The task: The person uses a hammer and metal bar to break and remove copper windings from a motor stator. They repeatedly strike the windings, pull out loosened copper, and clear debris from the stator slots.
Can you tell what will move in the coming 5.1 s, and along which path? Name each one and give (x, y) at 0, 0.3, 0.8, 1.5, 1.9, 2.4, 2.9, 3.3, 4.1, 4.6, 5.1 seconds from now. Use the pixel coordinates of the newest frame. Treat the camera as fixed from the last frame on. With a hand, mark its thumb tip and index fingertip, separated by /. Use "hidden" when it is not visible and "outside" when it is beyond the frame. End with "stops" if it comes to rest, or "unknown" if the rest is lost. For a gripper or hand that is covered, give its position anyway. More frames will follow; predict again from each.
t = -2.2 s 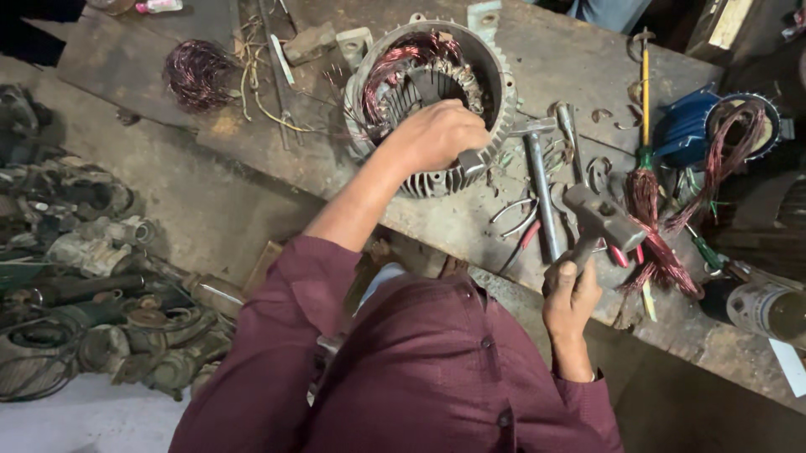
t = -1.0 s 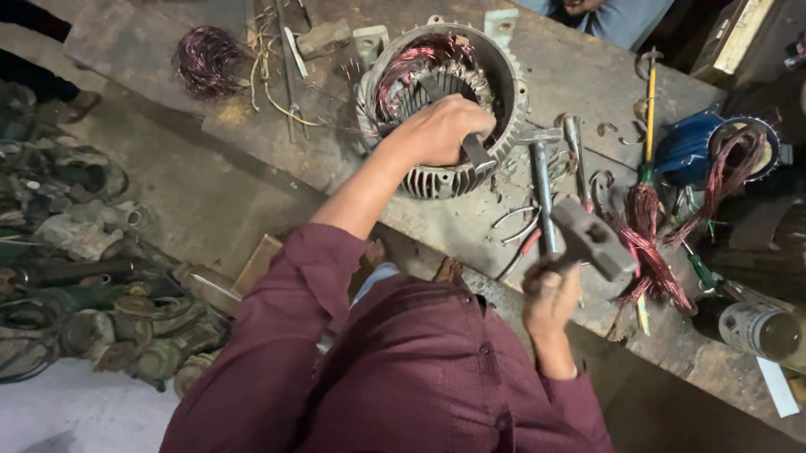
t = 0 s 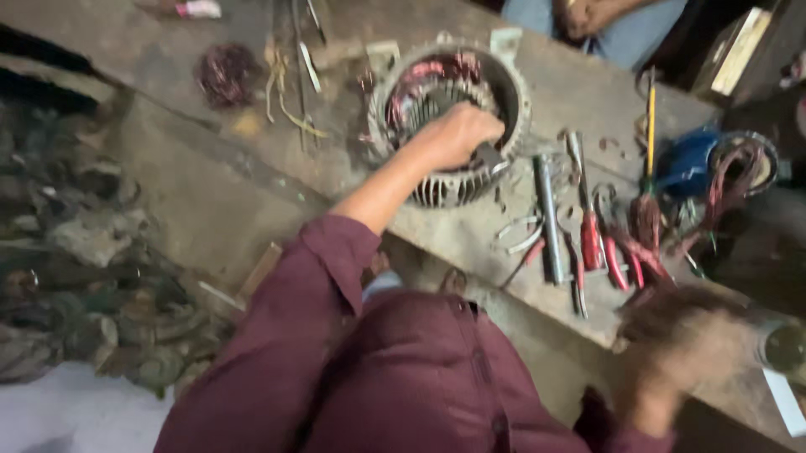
heavy short-handled hammer: (693, 325) (514, 210) (622, 331) (541, 207) (669, 368) (708, 302) (576, 217) (575, 209) (561, 208) stops
flat metal chisel bar: (474, 133) (474, 137) (475, 132) (471, 136) (477, 135) (470, 134) (459, 141) (459, 141) (458, 133) (459, 137) (460, 130)
large bundle of copper windings: (413, 76) (413, 76) (413, 76) (413, 76) (413, 76) (413, 76) (413, 76) (430, 82) (435, 62) (440, 65) (442, 79)
left hand: (478, 141)/(486, 138) (477, 145)/(489, 141) (473, 142)/(485, 138) (475, 143)/(485, 137) (470, 142)/(482, 140) (472, 133)/(485, 135) (432, 111)/(445, 80) (411, 90)/(408, 71) (412, 82)/(422, 50) (425, 82)/(427, 60) (425, 86)/(425, 74)
right hand: (661, 300)/(645, 303) (507, 249)/(515, 241) (547, 244)/(545, 242) (533, 239)/(523, 244) (539, 252)/(532, 248) (701, 299)/(671, 274) (572, 250)/(593, 249) (568, 209)/(590, 198) (456, 157)/(470, 128) (451, 155)/(466, 129) (459, 145)/(470, 122)

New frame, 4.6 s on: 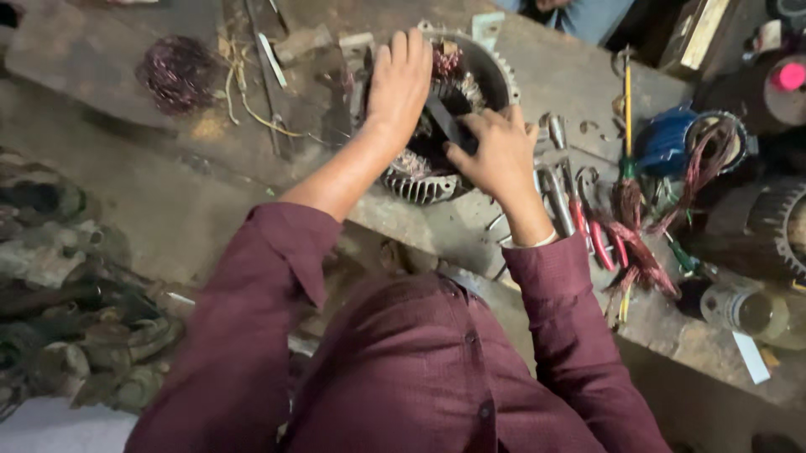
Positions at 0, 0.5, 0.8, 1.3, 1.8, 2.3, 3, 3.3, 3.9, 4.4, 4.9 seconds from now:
flat metal chisel bar: (452, 130) (454, 124) (482, 140) (577, 223) (538, 225) (498, 200) (510, 212) (516, 203) (526, 210) (506, 196) (454, 123)
large bundle of copper windings: (436, 60) (434, 71) (433, 78) (370, 65) (268, 89) (201, 73) (158, 63) (158, 62) (165, 78) stops
left hand: (410, 72)/(411, 48) (409, 77)/(409, 63) (405, 84)/(401, 73) (392, 70)/(375, 60) (300, 85)/(305, 91) (112, 37)/(96, 31) (165, 60)/(157, 58) (177, 67)/(127, 46) (227, 36)/(201, 7) (554, 242)/(571, 222) (489, 144)/(482, 138)
right hand: (447, 151)/(461, 122) (456, 140)/(466, 115) (510, 177)/(517, 150) (601, 267)/(603, 248) (551, 264)/(562, 248) (503, 240)/(514, 226) (503, 246)/(518, 237) (511, 238)/(524, 225) (526, 248)/(539, 233) (575, 264)/(578, 251) (532, 222)/(557, 204)

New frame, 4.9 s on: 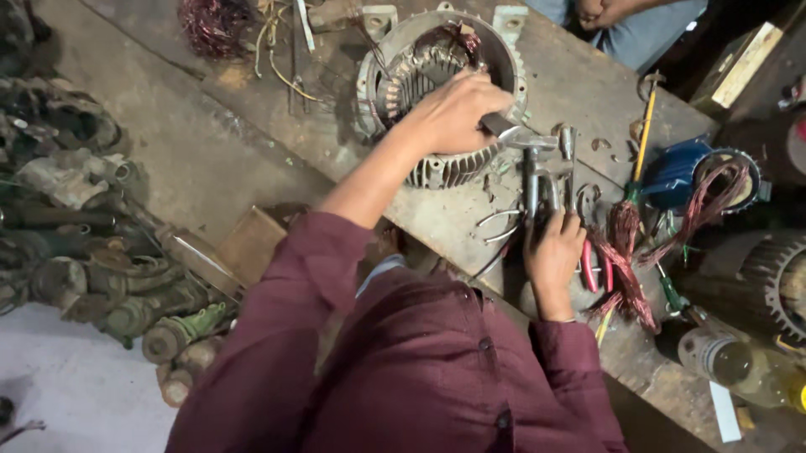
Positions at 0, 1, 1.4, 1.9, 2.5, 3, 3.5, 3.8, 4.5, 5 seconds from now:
heavy short-handled hammer: (553, 201) (559, 205) (570, 192) (596, 228) (603, 227) (597, 225) (590, 211) (639, 219) (587, 198) (512, 186)
flat metal chisel bar: (472, 107) (463, 104) (461, 115) (455, 111) (466, 109) (465, 106) (466, 105) (461, 103) stops
left hand: (501, 133)/(495, 125) (509, 123)/(486, 126) (498, 133)/(489, 132) (484, 146)/(478, 140) (511, 125)/(488, 131) (513, 120)/(490, 124) (513, 118)/(486, 122) (496, 122)/(488, 119) (505, 117)/(473, 119) (470, 127)/(475, 124)
right hand: (530, 225)/(558, 213) (553, 226)/(571, 214) (567, 228)/(573, 229) (564, 255)/(560, 250) (570, 261)/(565, 261) (566, 258)/(561, 260) (564, 245)/(560, 247) (575, 234)/(583, 215) (564, 231)/(568, 225) (502, 215)/(511, 210)

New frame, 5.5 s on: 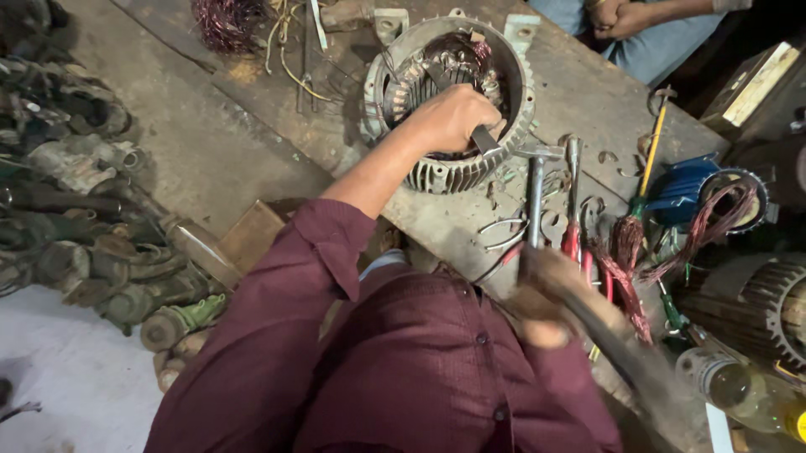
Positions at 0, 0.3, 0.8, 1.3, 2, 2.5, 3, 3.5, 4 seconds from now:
heavy short-handled hammer: (623, 356) (519, 212) (520, 190) (511, 194) (560, 232) (561, 237) stops
flat metal chisel bar: (462, 111) (462, 107) (466, 113) (463, 101) (422, 76) (546, 226) (578, 203) (577, 193) (579, 190)
left hand: (476, 133)/(480, 127) (479, 133)/(486, 128) (482, 135)/(489, 129) (472, 130)/(487, 130) (466, 84)/(439, 91) (563, 277)/(556, 270) (511, 137)/(494, 116) (495, 43)/(432, 81) (496, 19)/(453, 63)
right hand: (520, 246)/(522, 240) (517, 248)/(518, 240) (516, 230)/(521, 231) (502, 221)/(513, 219) (555, 258)/(571, 254) (592, 235)/(561, 225) (569, 220)/(581, 210) (570, 215)/(585, 207) (571, 215)/(586, 204)

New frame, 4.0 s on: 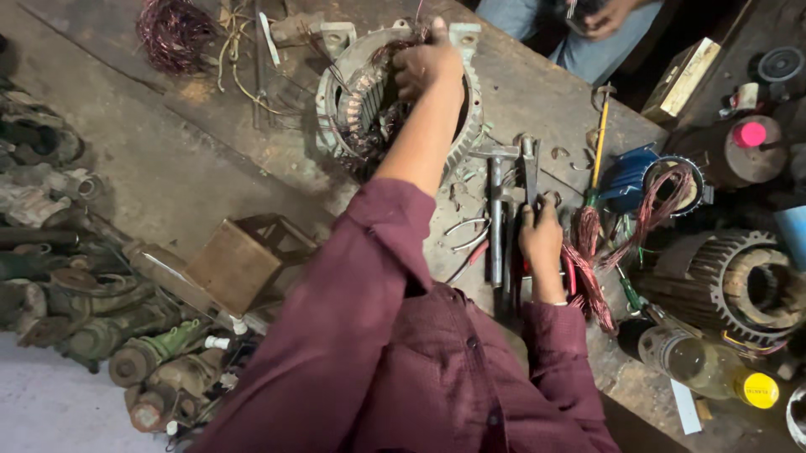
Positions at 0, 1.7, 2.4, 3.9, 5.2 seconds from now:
flat metal chisel bar: (530, 184) (541, 186) (549, 184) (549, 161) (549, 161)
bare steel pliers: (470, 233) (470, 233) (470, 233) (484, 238) (490, 164)
small tangle of copper windings: (409, 57) (166, 17) hidden (171, 44) (171, 44)
left hand: (439, 22)/(402, 66) (176, 19)/outside unknown
right hand: (528, 206)/(541, 194) (529, 192)/(541, 182) (535, 193)/(553, 184) (464, 235)/(485, 226) (524, 192)/(512, 202)

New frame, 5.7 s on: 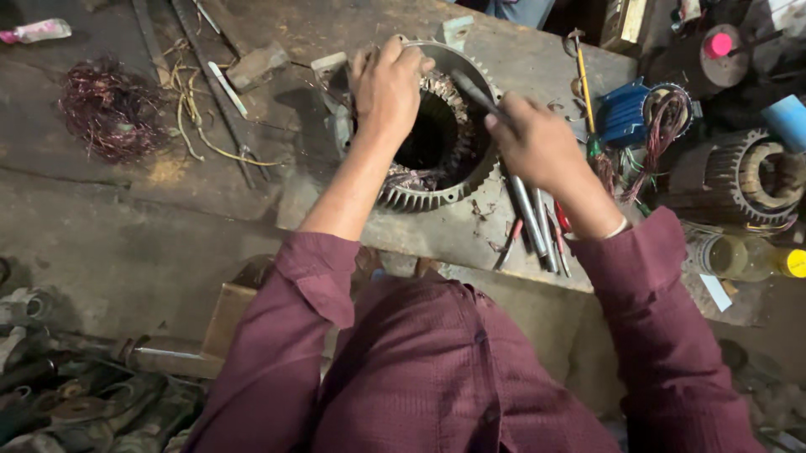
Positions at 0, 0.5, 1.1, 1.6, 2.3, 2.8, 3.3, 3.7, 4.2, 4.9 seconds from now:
bare steel pliers: (484, 101) (456, 91) (453, 92) (467, 82) (514, 150) (410, 126) (398, 119) (405, 124) (450, 87) (551, 169)
left hand: (419, 65)/(421, 64) (427, 67)/(419, 71) (423, 70)/(414, 75) (395, 46)/(396, 43) (83, 99)/(46, 77) (328, 116)/(330, 99) (333, 119)/(331, 114) (329, 124)/(330, 115) (142, 119)/(136, 99) (141, 123)/(113, 99)
right hand: (493, 123)/(502, 113) (468, 111)/(476, 87) (477, 100)/(493, 81) (483, 81)/(491, 79) (509, 165)/(534, 163) (422, 129)/(420, 99) (414, 118)/(403, 93) (410, 119)/(417, 118) (460, 106)/(472, 103) (542, 184)/(547, 186)

